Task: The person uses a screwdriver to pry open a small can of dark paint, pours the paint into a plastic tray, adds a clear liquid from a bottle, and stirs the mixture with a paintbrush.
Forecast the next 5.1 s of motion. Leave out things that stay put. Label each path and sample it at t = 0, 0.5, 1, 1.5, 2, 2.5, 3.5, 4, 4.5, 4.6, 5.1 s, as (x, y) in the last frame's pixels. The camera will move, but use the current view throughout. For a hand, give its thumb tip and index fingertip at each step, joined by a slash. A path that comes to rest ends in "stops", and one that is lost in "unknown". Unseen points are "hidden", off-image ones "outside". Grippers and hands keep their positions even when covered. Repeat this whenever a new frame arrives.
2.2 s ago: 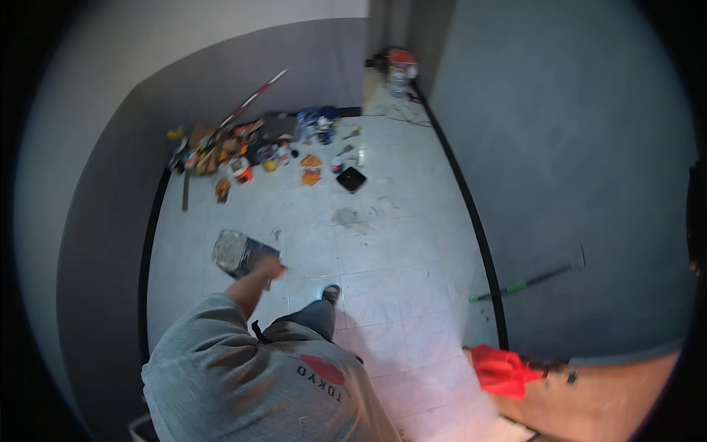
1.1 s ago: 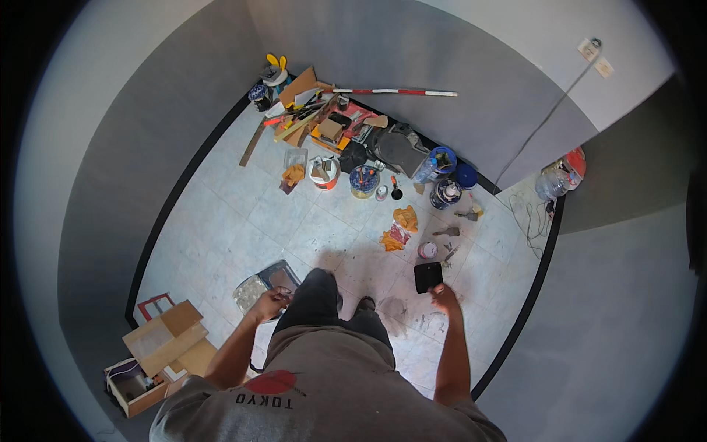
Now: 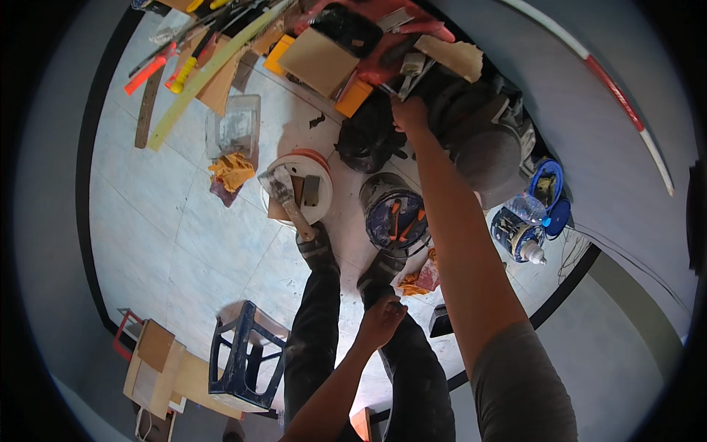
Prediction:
black-handled screwdriver: (418, 78) (418, 78) (418, 95) (419, 118) (419, 148) (531, 382) outside outside outside outside (453, 441)
left hand: (403, 312)/(395, 304) (399, 301)/(395, 293) (397, 302)/(394, 293) (393, 298)/(392, 288) (362, 282)/(362, 268) (522, 357)/(523, 336) (474, 426)/(471, 421) (478, 433)/(476, 427) (460, 440)/(459, 434) (457, 439)/(455, 434) (449, 428)/(447, 423)
right hand: (385, 98)/(391, 113) (364, 96)/(373, 92) (393, 93)/(393, 87) (399, 95)/(399, 89) (427, 179)/(432, 165) (503, 372)/(524, 360) (445, 439)/(452, 434) (448, 440)/(455, 436) outside/(437, 438) outside/(436, 439) (440, 436)/(447, 430)

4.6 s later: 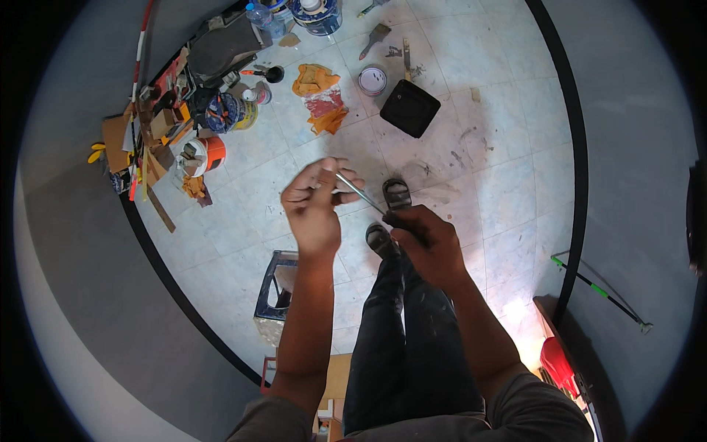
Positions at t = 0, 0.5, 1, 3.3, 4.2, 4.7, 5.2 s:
black-handled screwdriver: (379, 210) (376, 187) (390, 124) (377, 99) (375, 104) (369, 102) (381, 98)
left hand: (328, 162)/(345, 162) (354, 169)/(365, 168) (317, 128)/(321, 125) (366, 97)/(372, 67) (365, 97)/(371, 66) (365, 94)/(372, 66) (358, 93)/(376, 68)
right hand: (394, 231)/(397, 217) (380, 201)/(381, 180) (394, 136)/(389, 122) (375, 105)/(377, 102) (373, 113)/(374, 105) (364, 106)/(370, 101) (379, 105)/(383, 104)

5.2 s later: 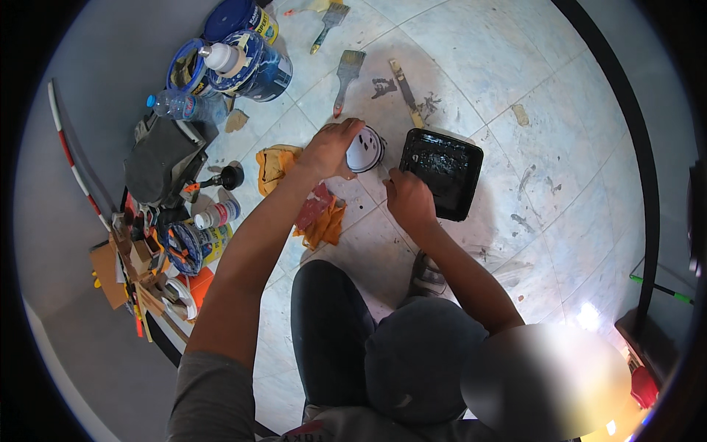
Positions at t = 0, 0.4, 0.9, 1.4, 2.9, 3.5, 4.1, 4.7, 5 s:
black-handled screwdriver: (386, 173) (390, 165) (398, 165) (369, 203) (381, 207) stops
small red paint can: (366, 149) (364, 151) (364, 152) (351, 181) (354, 182) (353, 182) (354, 181) (346, 181) (346, 181)
round paint can lid: (361, 148) (361, 150) (360, 150) (348, 182) (349, 182) (348, 184) (348, 184) (343, 186) (340, 186)
left hand: (349, 174)/(361, 124) (350, 175)/(361, 125) (354, 177)/(362, 126) (336, 204)/(360, 160) (369, 192)/(353, 158) (373, 196)/(354, 163) (368, 191)/(352, 164) (363, 190)/(347, 164) (362, 190)/(343, 160)
right hand: (387, 186)/(393, 182) (391, 173)/(396, 169) (397, 172)/(399, 167) (377, 215)/(376, 208) (376, 208)/(375, 193) stops

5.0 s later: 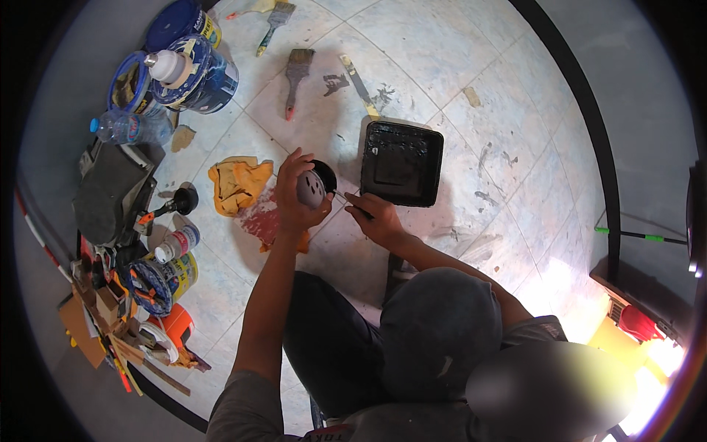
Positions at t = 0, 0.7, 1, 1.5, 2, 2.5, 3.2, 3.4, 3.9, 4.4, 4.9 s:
black-handled screwdriver: (355, 207) (354, 204) (354, 203) (366, 224) (382, 229) (373, 219) (380, 220) stops
small red paint can: (324, 177) (324, 177) (324, 177) (324, 177) (324, 177) (324, 177) (310, 186) (311, 184) (343, 188) (391, 181) (381, 195)
round paint can lid: (310, 189) (272, 184) (261, 186) (255, 214) (330, 249) (340, 229) stops
left hand: (331, 190)/(307, 162) (258, 182)/(269, 152) (238, 184)/(259, 156) (237, 213)/(253, 186) (293, 242)/(320, 228) (319, 228)/(323, 228) (335, 202)/(287, 184) (335, 193)/(293, 175) (346, 204)/(313, 167) (369, 204)/(361, 152) (378, 214)/(343, 173)
right hand: (348, 210)/(346, 195) (349, 209)/(346, 193) (350, 208)/(349, 191) (366, 228)/(365, 218) (387, 234)/(382, 225) (384, 225)/(375, 216) (413, 238)/(408, 225) (436, 231)/(437, 220) (455, 217)/(461, 203) (458, 222)/(471, 185) (458, 221)/(470, 185)

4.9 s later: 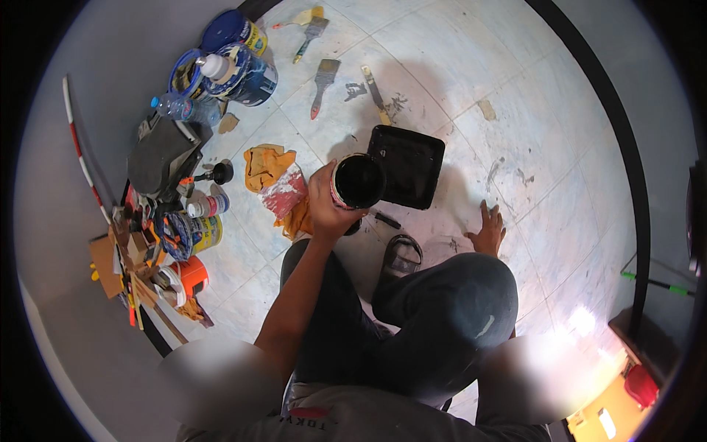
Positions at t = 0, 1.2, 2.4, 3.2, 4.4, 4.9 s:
small red paint can: (357, 182) (313, 196) (370, 194) (391, 170) (399, 168) (399, 168)
flat paint-stained stirring stick: (374, 94) (379, 91) (471, 217) (426, 221) (418, 226) (419, 226)
left hand: (368, 205)/(337, 163) (340, 212)/(305, 188) (373, 214)/(346, 172) (377, 189)/(374, 144) (378, 184)/(389, 141) (377, 183)/(391, 140)
right hand: (468, 236)/(484, 201) (395, 111)/(405, 105) (468, 247)/(467, 247) (434, 259)/(439, 250) (421, 266)/(424, 253) (421, 266)/(423, 253)

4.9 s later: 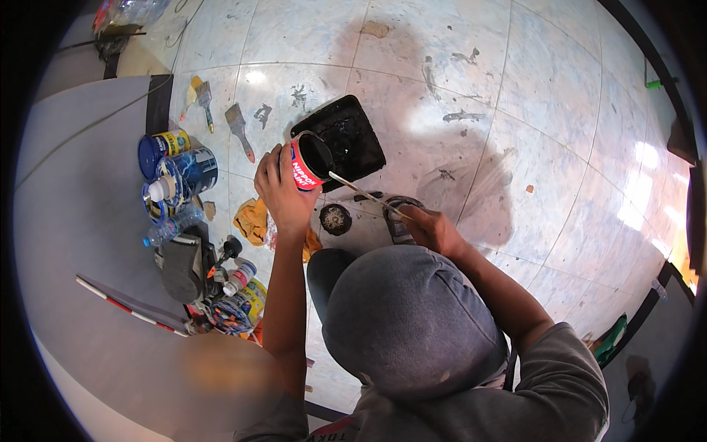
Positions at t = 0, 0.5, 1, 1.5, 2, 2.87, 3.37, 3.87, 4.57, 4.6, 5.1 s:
small red paint can: (309, 161) (307, 160) (304, 160) (304, 159) (303, 157) (312, 151) (311, 166) (305, 172) (309, 190) (307, 191) (269, 180)
flat paint-stained stirring stick: (369, 194) (366, 196) (361, 195) (361, 194) (361, 194) (369, 191) (389, 186) (373, 184) (360, 165) (361, 162) (385, 156)
left hand: (318, 180)/(288, 144) (315, 181)/(288, 140) (312, 178)/(285, 139) (310, 179)/(287, 138) (312, 178)/(288, 134) (316, 175)/(297, 127) (338, 186)/(294, 153) (334, 188)/(290, 161) (333, 212)/(290, 169) (331, 213)/(286, 171) (295, 183)/(253, 176)
right hand: (410, 224)/(403, 211) (405, 225)/(400, 209) (404, 225)/(397, 210) (403, 226)/(396, 210) (402, 225)/(396, 210) (407, 224)/(402, 208) (423, 221)/(419, 206) (410, 219)/(409, 206) (398, 184)/(393, 178) (397, 183)/(392, 179) (413, 172)/(411, 177)

